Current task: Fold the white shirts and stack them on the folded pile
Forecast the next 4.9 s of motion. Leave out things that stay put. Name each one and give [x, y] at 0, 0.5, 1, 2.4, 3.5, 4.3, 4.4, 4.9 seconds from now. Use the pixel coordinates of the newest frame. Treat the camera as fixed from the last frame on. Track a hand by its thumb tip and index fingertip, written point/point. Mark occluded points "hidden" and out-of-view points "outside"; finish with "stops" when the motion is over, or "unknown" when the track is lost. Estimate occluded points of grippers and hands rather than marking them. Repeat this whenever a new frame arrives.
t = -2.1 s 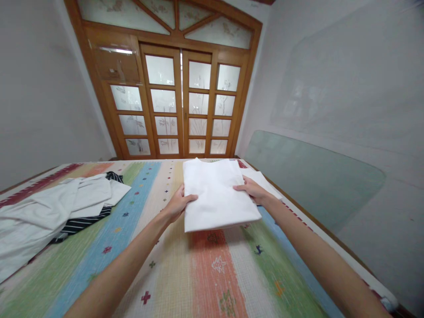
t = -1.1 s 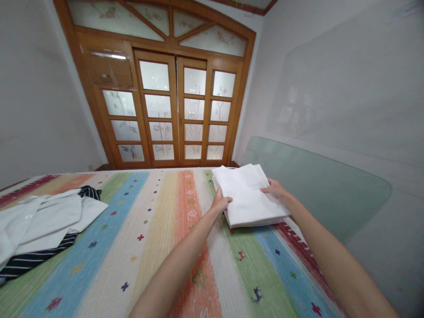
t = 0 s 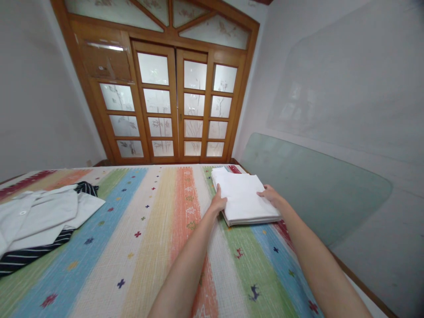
white button-up shirt: [40, 216] [40, 216] [40, 216] outside [110, 246] [143, 223] [145, 216] [143, 230]
left hand: [229, 200]/[219, 185] [228, 200]/[224, 188] [248, 225]/[247, 209] [3, 236]/outside [146, 273]/[151, 268] [96, 215]/[105, 215] [94, 205]/[104, 204] [146, 212]/[145, 198]
right hand: [252, 192]/[257, 186] [258, 194]/[261, 188] [248, 193]/[247, 188] [224, 197]/[225, 191] [161, 214]/[161, 209] [186, 185]/[188, 181] [189, 179]/[191, 174] [160, 204]/[153, 194]

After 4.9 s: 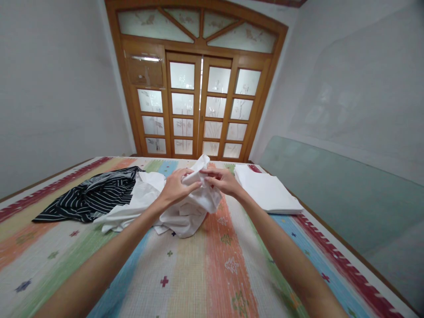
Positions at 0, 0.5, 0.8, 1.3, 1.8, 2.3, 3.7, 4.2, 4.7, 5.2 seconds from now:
white button-up shirt: [182, 204] [179, 202] [173, 203] [175, 204] [167, 210] [169, 216] [183, 174] [194, 196] [193, 215] [192, 213]
left hand: [198, 182]/[195, 175] [173, 182]/[173, 187] [155, 178]/[156, 181] [138, 161]/[143, 162] [135, 176]/[141, 172] [186, 184]/[185, 169] [149, 141]/[143, 135] [168, 143]/[167, 138] [160, 188]/[156, 184] [146, 191]/[141, 193]
right hand: [206, 179]/[199, 173] [201, 198]/[201, 183] [205, 195]/[205, 195] [210, 160]/[211, 168] [205, 203]/[196, 178] [200, 185]/[199, 184] [217, 127]/[226, 136] [217, 133]/[224, 132] [215, 198]/[215, 197] unknown

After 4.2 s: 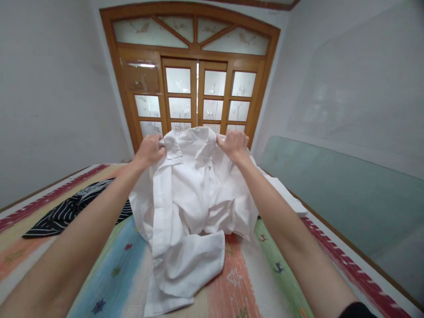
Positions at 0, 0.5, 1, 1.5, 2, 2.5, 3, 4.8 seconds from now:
white button-up shirt: [192, 203] [192, 224] [190, 224] [190, 218] [188, 217] [189, 217] [186, 213] [185, 203]
left hand: [164, 149]/[163, 143] [158, 196]/[154, 191] [144, 199]/[138, 202] [126, 162]/[121, 164] [161, 189]/[159, 193] [159, 202]/[158, 194] [152, 194]/[141, 196] [174, 235]/[176, 221]
right hand: [215, 136]/[221, 135] [216, 202]/[216, 202] unknown

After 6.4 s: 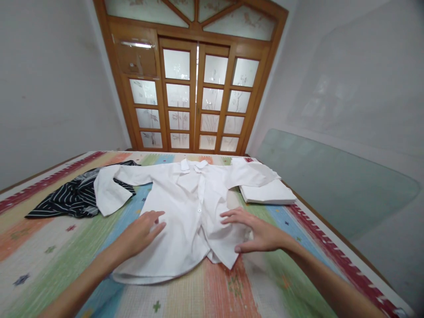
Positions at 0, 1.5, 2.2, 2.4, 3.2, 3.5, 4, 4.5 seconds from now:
white button-up shirt: [187, 212] [189, 221] [192, 221] [193, 220] [189, 216] [193, 214] [192, 217] [191, 222]
right hand: [238, 252]/[222, 227] [269, 258]/[279, 265] [256, 262]/[248, 266] [248, 269]/[242, 268] unknown

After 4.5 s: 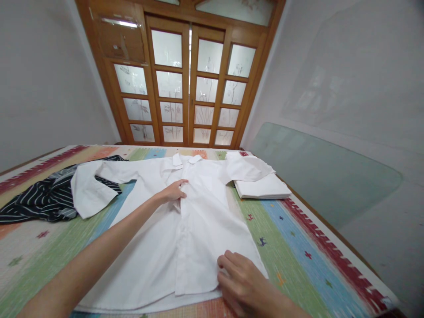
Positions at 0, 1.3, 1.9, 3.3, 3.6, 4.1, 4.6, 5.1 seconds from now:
white button-up shirt: [182, 221] [185, 213] [184, 214] [182, 217] [182, 217] [181, 218] stops
left hand: [185, 196]/[189, 182] [186, 181]/[189, 178] [189, 184]/[191, 180] [186, 190]/[187, 186] [186, 191]/[188, 186] [185, 192]/[188, 191] [185, 191]/[188, 189] [186, 193]/[189, 187]
right hand: [222, 283]/[224, 286] [226, 186]/[224, 184] [230, 178]/[228, 179] [215, 219]/[213, 202] [224, 270]/[211, 240] [211, 297]/[212, 291] [211, 293]/[222, 296] [210, 302]/[218, 306]

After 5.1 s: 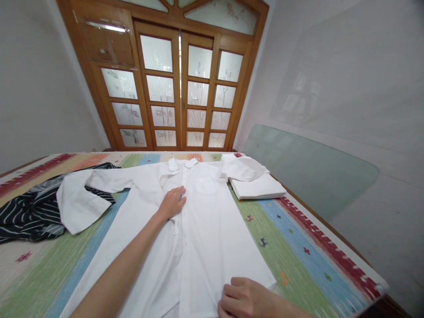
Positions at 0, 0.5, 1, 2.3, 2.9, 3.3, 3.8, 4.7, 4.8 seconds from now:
white button-up shirt: [182, 228] [183, 226] [183, 223] [183, 219] [182, 212] [182, 212] [182, 213] [179, 208] [180, 208]
left hand: [184, 198]/[187, 192] [186, 199]/[188, 193] [186, 199]/[189, 192] [187, 200]/[190, 192] [188, 199]/[190, 192] [189, 199]/[190, 192] [178, 191]/[182, 184] [173, 189]/[176, 188] [177, 194]/[179, 189]
right hand: [217, 312]/[226, 315] [231, 201]/[228, 201] [232, 173]/[231, 176] [209, 172]/[208, 171] [185, 173]/[187, 169] [184, 173]/[187, 168] [183, 169]/[182, 171] [182, 164]/[181, 166] [182, 164]/[183, 165]

